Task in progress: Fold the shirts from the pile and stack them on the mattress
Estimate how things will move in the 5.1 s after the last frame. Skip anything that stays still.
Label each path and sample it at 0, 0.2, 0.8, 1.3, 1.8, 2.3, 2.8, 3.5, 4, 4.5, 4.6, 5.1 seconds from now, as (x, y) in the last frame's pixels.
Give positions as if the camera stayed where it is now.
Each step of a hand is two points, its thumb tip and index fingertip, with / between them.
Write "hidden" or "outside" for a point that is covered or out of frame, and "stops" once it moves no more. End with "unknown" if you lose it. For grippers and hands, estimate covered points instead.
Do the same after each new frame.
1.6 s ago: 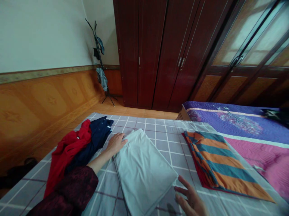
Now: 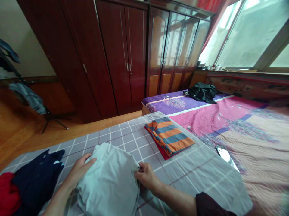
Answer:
light gray folded shirt: (110, 179) (117, 175) (152, 168) (135, 170) (138, 174) (160, 150) (173, 133) (172, 136) (171, 136) (169, 134) stops
left hand: (98, 157)/(96, 157) (109, 151)/(107, 150) (165, 136)/(164, 130) (123, 143)/(118, 144) (122, 154)/(118, 156) (143, 125)/(139, 125) (157, 116)/(155, 113) (152, 125)/(147, 124) (151, 125)/(150, 120) (173, 153)/(169, 140) stops
right hand: (136, 176)/(135, 175) (145, 172)/(142, 174) (164, 177)/(161, 179) (162, 177)/(158, 175) (164, 177)/(160, 175) (185, 151)/(180, 149) (194, 139)/(194, 139) (181, 148)/(186, 143) (182, 160)/(181, 149) (177, 139)/(178, 132) (177, 138)/(180, 132) (160, 127)/(163, 121)

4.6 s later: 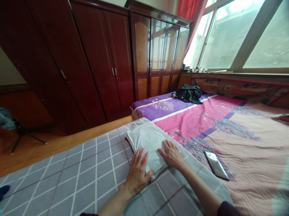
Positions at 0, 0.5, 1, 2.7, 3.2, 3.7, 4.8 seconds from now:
navy shirt with white and light blue trim: (4, 192) (4, 192) (4, 192) (4, 192) outside outside (65, 200)
left hand: (152, 171)/(149, 153) (151, 172)/(148, 153) (151, 177)/(148, 154) outside outside outside/(31, 214) outside
right hand: (159, 149)/(163, 141) (142, 137)/(145, 129) (131, 136)/(135, 128) unknown

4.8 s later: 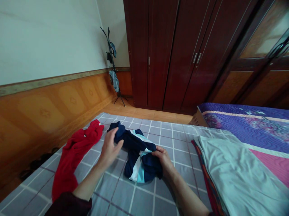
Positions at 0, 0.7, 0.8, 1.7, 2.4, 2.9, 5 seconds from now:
navy shirt with white and light blue trim: (138, 153) (132, 151) (134, 154) (129, 151) (131, 162) (133, 156) (128, 149)
left hand: (122, 139)/(119, 128) (94, 141)/(92, 139) (98, 145)/(98, 143) (139, 172)/(141, 175) (133, 129)/(134, 127) (111, 141)/(112, 140) (94, 78)/(97, 81)

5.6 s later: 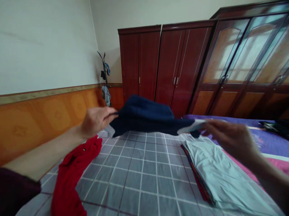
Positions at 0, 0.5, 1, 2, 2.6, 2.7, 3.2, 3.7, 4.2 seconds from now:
navy shirt with white and light blue trim: (147, 118) (145, 173) (143, 174) (143, 162) (143, 166) (145, 167) (143, 172) (140, 184) (139, 181)
left hand: (117, 117)/(116, 115) outside (119, 152)/(120, 154) (121, 131)/(120, 132) (122, 134)/(120, 135) (120, 134)/(118, 137) (114, 169)/(110, 170) (102, 175)/(99, 173) outside/(156, 213)

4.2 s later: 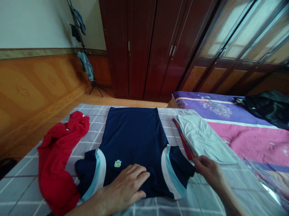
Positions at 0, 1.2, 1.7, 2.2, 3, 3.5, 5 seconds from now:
left hand: (144, 198)/(153, 178) outside/(175, 210) (157, 184)/(162, 177) (143, 160)/(147, 162) (155, 185)/(170, 182) (151, 179)/(152, 181) (155, 180)/(160, 158)
right hand: (192, 158)/(193, 165) (177, 161)/(174, 161) (175, 161)/(170, 157) (162, 143)/(160, 139) (163, 143)/(161, 139) (163, 142)/(161, 139) (157, 154)/(152, 143)

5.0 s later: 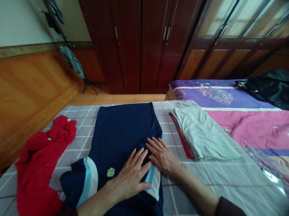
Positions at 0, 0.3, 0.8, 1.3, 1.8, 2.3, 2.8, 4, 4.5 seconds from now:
navy shirt with white and light blue trim: (124, 153) (124, 153) (124, 153) (124, 153) (124, 156) (125, 156) (126, 157) (127, 142) (129, 142)
left hand: (150, 186)/(154, 161) (149, 176)/(150, 155) (155, 184)/(157, 161) (145, 169)/(143, 166) (68, 179)/(66, 177) (70, 182)/(71, 176) (102, 165)/(104, 152) (93, 151)/(95, 151) outside/(115, 215)
right hand: (151, 156)/(146, 144) (156, 152)/(150, 146) (158, 145)/(157, 140) (148, 161)/(142, 148) (145, 182)/(131, 168) outside/(87, 195) (105, 214)/(108, 205) (118, 154)/(114, 150) (118, 152)/(115, 149)

